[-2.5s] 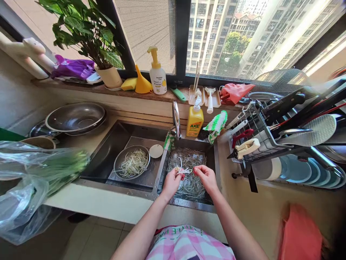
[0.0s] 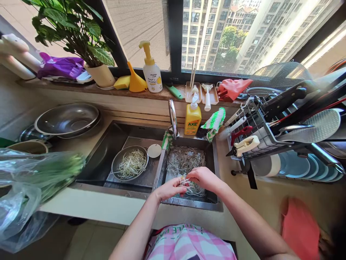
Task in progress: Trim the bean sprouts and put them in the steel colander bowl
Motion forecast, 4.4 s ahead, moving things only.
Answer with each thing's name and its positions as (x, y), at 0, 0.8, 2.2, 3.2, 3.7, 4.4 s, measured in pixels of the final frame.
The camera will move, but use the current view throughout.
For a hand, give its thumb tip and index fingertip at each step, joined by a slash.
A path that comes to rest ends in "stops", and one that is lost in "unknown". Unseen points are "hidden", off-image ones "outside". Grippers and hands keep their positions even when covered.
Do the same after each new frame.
handful of bean sprouts: (184, 181) (185, 180) (185, 183) (176, 169) (176, 168) (174, 173)
left hand: (188, 191)/(189, 186) (187, 182)/(186, 186) (189, 186)/(187, 189) (175, 164)/(178, 162) (174, 162)/(176, 162) (170, 164)/(173, 172)
right hand: (189, 180)/(187, 183) (196, 168)/(193, 169) (199, 172)/(196, 172) (188, 177)/(187, 178) (187, 175)/(187, 176) (189, 177)/(190, 179)

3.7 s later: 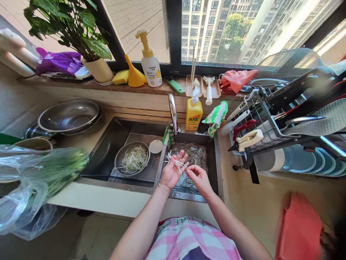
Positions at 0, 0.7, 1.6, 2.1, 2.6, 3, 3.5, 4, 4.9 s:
handful of bean sprouts: (177, 163) (174, 169) (170, 172) (131, 160) hidden hidden hidden hidden hidden
handful of bean sprouts: hidden hidden hidden hidden hidden hidden hidden (187, 168) (181, 163)
left hand: (174, 158)/(177, 157) (171, 159)/(174, 167) (168, 164)/(171, 165) (133, 156)/(134, 157) (169, 165)/(171, 163) (198, 174)/(195, 170) (197, 167)/(196, 167) (193, 167)/(192, 166) (183, 163)/(184, 157)
right hand: (188, 170)/(188, 172) (190, 173)/(190, 174) (189, 167)/(189, 168) (187, 170)/(186, 170) (199, 165)/(197, 163) (200, 173)/(202, 174) (201, 182)/(200, 182) (197, 181)/(197, 181) (191, 177)/(189, 175)

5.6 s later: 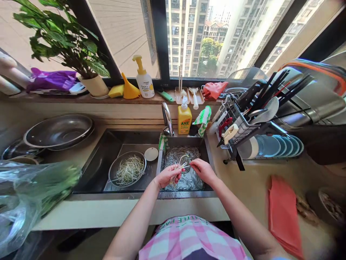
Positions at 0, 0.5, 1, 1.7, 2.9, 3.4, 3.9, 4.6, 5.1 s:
handful of bean sprouts: (178, 170) (180, 165) (183, 163) (184, 163) stops
right hand: (193, 166)/(189, 166) (188, 160)/(186, 159) (190, 159)/(189, 161) (188, 160)/(188, 162) (201, 156)/(200, 156) (188, 165)/(186, 166) (189, 162)/(187, 163) stops

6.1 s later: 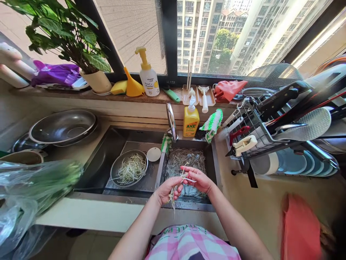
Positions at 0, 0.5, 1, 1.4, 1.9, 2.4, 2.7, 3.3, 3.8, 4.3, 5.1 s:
handful of bean sprouts: (177, 186) (176, 185) (179, 175) (180, 181) (181, 180) (179, 182) (175, 173) (175, 172) (176, 172) stops
left hand: (182, 178)/(186, 183) (182, 182)/(185, 184) (182, 169)/(182, 167) (184, 173)/(184, 173) (186, 174)/(186, 177) (185, 174)/(186, 177) (176, 167)/(178, 163) (172, 163)/(173, 162) (174, 163)/(174, 163) (176, 164)/(176, 164) (177, 163)/(177, 162)
right hand: (188, 173)/(181, 168) (198, 164)/(198, 163) (185, 183)/(183, 179) (194, 167)/(189, 162) (194, 166)/(192, 167) (194, 168)/(193, 168) (195, 177)/(195, 178) (188, 183)/(185, 184) (186, 182)/(182, 177) (187, 179)/(184, 179) (185, 175)/(184, 176)

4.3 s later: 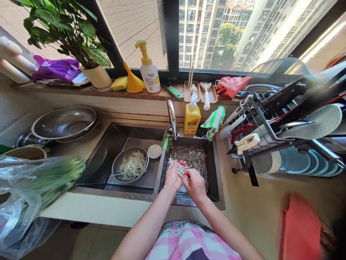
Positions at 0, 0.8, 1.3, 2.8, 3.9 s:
left hand: (177, 161)/(177, 161) (177, 160)/(178, 159) (176, 160)/(176, 159) (177, 161)/(177, 157) (171, 158)/(177, 156)
right hand: (187, 176)/(184, 177) (186, 172)/(185, 173) (190, 176)/(190, 178) (196, 171)/(194, 172) (198, 172)/(196, 172)

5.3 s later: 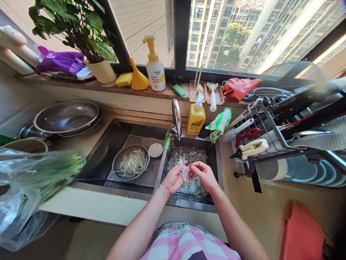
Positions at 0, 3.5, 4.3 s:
left hand: (183, 165)/(186, 162) (191, 183)/(190, 178) (179, 181)/(181, 180)
right hand: (192, 167)/(191, 168) (190, 168)/(190, 167) (188, 170)/(187, 162)

